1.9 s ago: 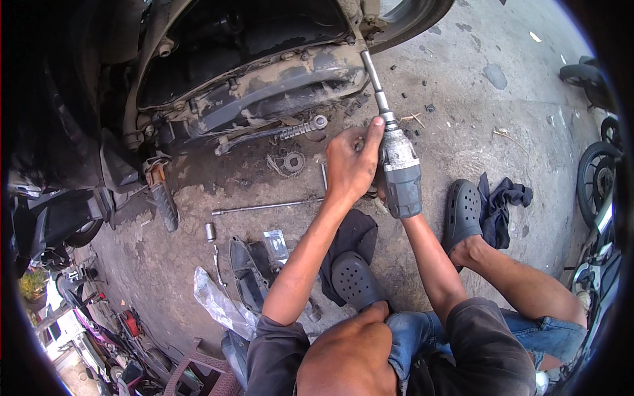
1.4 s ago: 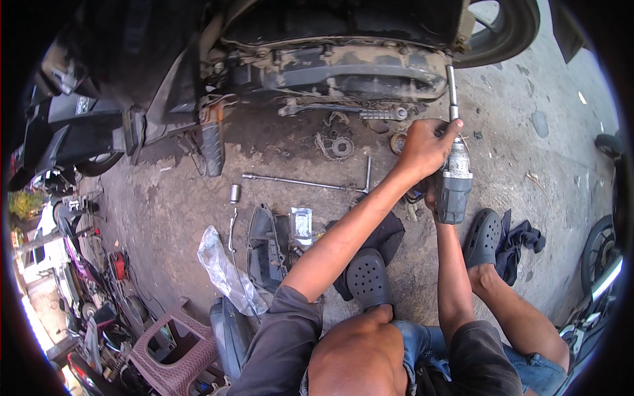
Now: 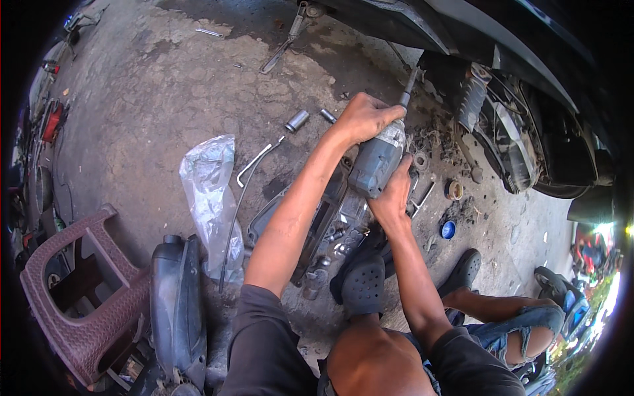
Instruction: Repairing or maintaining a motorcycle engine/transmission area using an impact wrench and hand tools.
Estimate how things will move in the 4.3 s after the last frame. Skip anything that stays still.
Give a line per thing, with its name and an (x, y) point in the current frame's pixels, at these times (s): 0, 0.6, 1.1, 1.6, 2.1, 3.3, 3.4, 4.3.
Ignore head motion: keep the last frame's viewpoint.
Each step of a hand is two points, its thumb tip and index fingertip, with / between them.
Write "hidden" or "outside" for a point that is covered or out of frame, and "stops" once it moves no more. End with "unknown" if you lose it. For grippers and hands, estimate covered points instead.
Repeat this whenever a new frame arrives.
cordless impact wrench: (379, 158) (386, 144) (374, 134) (384, 133) (383, 133) (422, 172) (422, 172) (417, 157)
left hand: (402, 112)/(394, 122) (412, 104)/(402, 110) (383, 78)/(368, 98) (365, 81)/(348, 111) (391, 77)/(372, 93) (443, 127)/(434, 130) (443, 126)/(433, 129) (411, 104)/(401, 126)
right hand: (363, 171)/(397, 150) (371, 159)/(405, 140) (365, 147)/(396, 135) (380, 139)/(398, 135) (378, 150)/(409, 138) (412, 184)/(439, 167) (411, 181)/(438, 165) (407, 170)/(432, 156)

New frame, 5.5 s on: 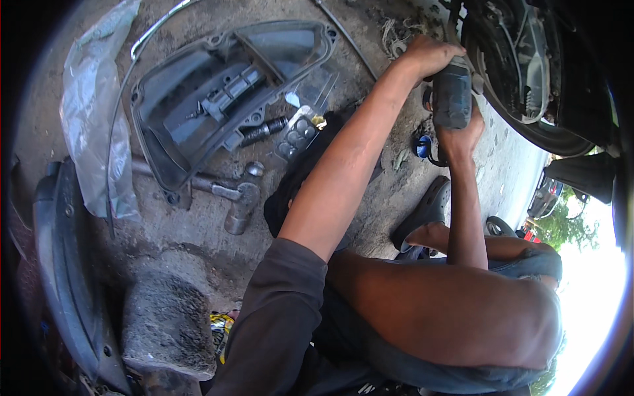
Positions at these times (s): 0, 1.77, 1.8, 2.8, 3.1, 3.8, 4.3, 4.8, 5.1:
cordless impact wrench: (452, 91) (367, 127) (369, 127) (418, 131) stops
silver bolt: hidden hidden hidden hidden hidden (497, 143) (481, 87) hidden hidden
left hand: (465, 50)/(454, 53) (365, 99)/(356, 108) (367, 89)/(355, 98) (565, 156)/(580, 149) (562, 194)/(557, 173) (521, 134)/(516, 125) (541, 115)/(540, 108) (539, 125)/(544, 113) (542, 117)/(546, 110)
right hand: (436, 100)/(456, 89) (433, 155)/(440, 115) (448, 160)/(456, 120) (536, 261)/(538, 251) (534, 263)/(532, 251) (489, 154)/(485, 148) (479, 89)/(474, 87) (432, 28)/(421, 22) outside

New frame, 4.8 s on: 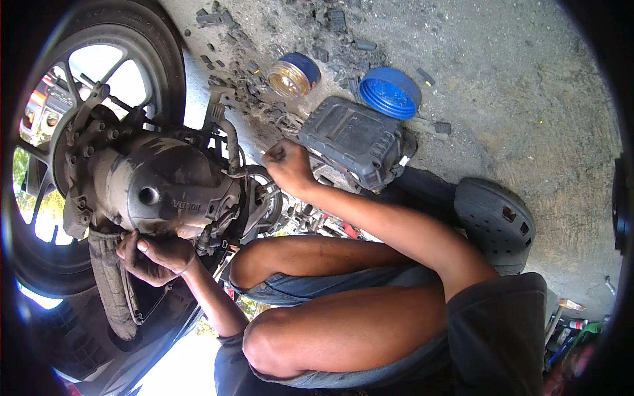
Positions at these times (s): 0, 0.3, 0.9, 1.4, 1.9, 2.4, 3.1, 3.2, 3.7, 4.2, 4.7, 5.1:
cordless impact wrench: (357, 147) (357, 147) (357, 147) (357, 147) (357, 147) (357, 147) (357, 147) (357, 147) (357, 147) (357, 147) (357, 147) (367, 177)
left hand: (141, 244)/(131, 234) (140, 240)/(132, 234) (146, 239)/(134, 233) (153, 245)/(130, 233) (244, 290)/(144, 273) (279, 303)/(162, 262) (139, 229)/(112, 197) (137, 229)/(111, 200) (135, 236)/(109, 208) (141, 248)/(125, 222) (288, 203)/(281, 195) (229, 284)/(231, 269)
right hand: (263, 160)/(269, 157) (238, 173)/(243, 168) (225, 174)/(237, 168) (233, 164)/(242, 162) (225, 278)/(227, 270) (239, 263)/(236, 249) (224, 165)/(230, 164) (220, 163)/(225, 161) (218, 155)/(230, 157) (334, 202)/(316, 183) (394, 178)/(359, 168) (385, 201)/(371, 183)

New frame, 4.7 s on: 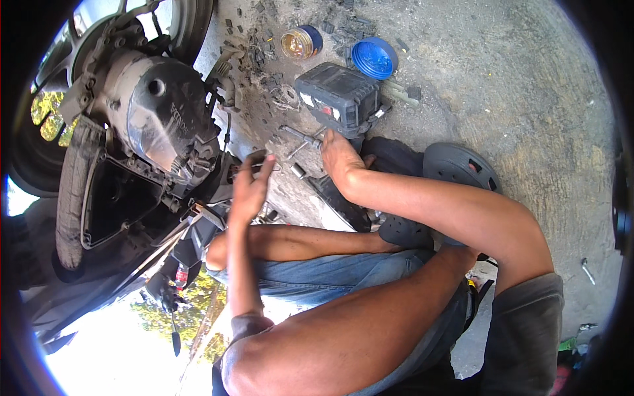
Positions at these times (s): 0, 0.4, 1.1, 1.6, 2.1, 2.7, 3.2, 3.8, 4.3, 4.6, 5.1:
cordless impact wrench: (342, 111) (347, 136) (347, 162) (353, 146) (362, 136) (347, 110) stops
left hand: (264, 159)/(257, 157) (187, 234)/(192, 221) (298, 215)/(300, 210) (354, 218)/(350, 212) (368, 201)/(362, 192) (277, 222)/(266, 218) (211, 201)/(192, 195) (153, 156)/(113, 170) unknown
right hand: (366, 155)/(334, 145) (355, 171)/(344, 154) (346, 179)/(333, 162) (311, 181)/(303, 163) (324, 185)/(319, 163) (246, 227)/(277, 200) (239, 152)/(253, 156) (239, 125)/(245, 107) (226, 120)/(225, 110) (222, 134)/(218, 131) (217, 131)/(217, 129)

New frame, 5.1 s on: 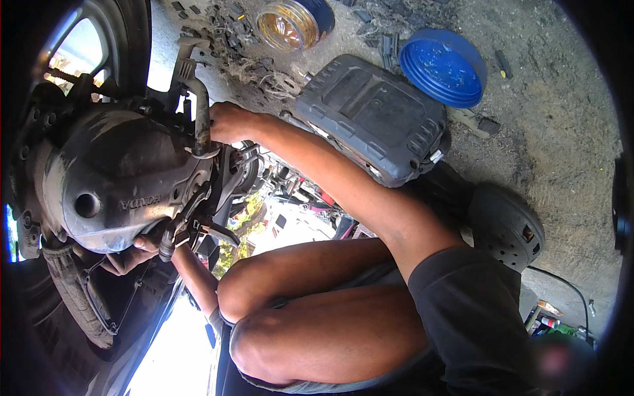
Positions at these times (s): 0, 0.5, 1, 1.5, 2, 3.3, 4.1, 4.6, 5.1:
cordless impact wrench: (372, 123) (372, 123) (372, 123) (372, 123) (372, 123) (373, 125) (285, 250) (301, 184) (294, 171)
right hand: (203, 137)/(204, 131) (210, 131)/(202, 119) (208, 129)/(209, 116) (213, 134)/(210, 115) (211, 137)/(213, 115) (369, 156)/(365, 140) (311, 251)/(308, 217) (289, 207)/(299, 215) (280, 194)/(286, 197)

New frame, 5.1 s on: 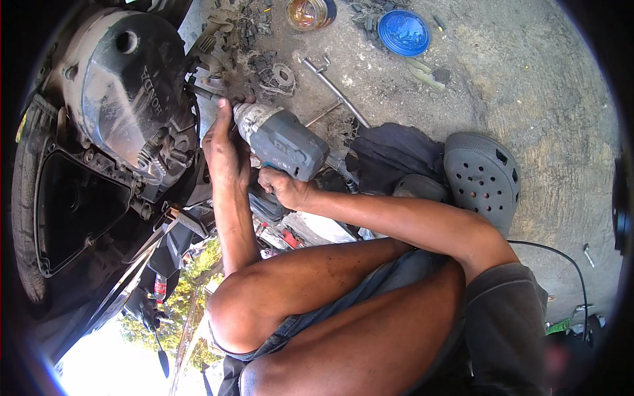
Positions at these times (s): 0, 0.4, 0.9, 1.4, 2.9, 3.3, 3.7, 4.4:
cordless impact wrench: (279, 142) (266, 159) (275, 146) (263, 129) (268, 156) (277, 148) (277, 148) (275, 160)
left hand: (216, 102)/(240, 97) (200, 127)/(232, 115) (204, 133)/(231, 121) (204, 120)/(232, 107) (214, 121)/(229, 115) (223, 114)/(235, 113) (220, 118)/(232, 111) (195, 141)/(221, 125)
right hand: (260, 175)/(264, 182) (244, 185)/(247, 187) (254, 174)/(249, 166) (249, 161)/(245, 147) (255, 182)/(253, 173) (260, 185)/(265, 186) (258, 184)/(254, 182) (254, 194)/(248, 186)

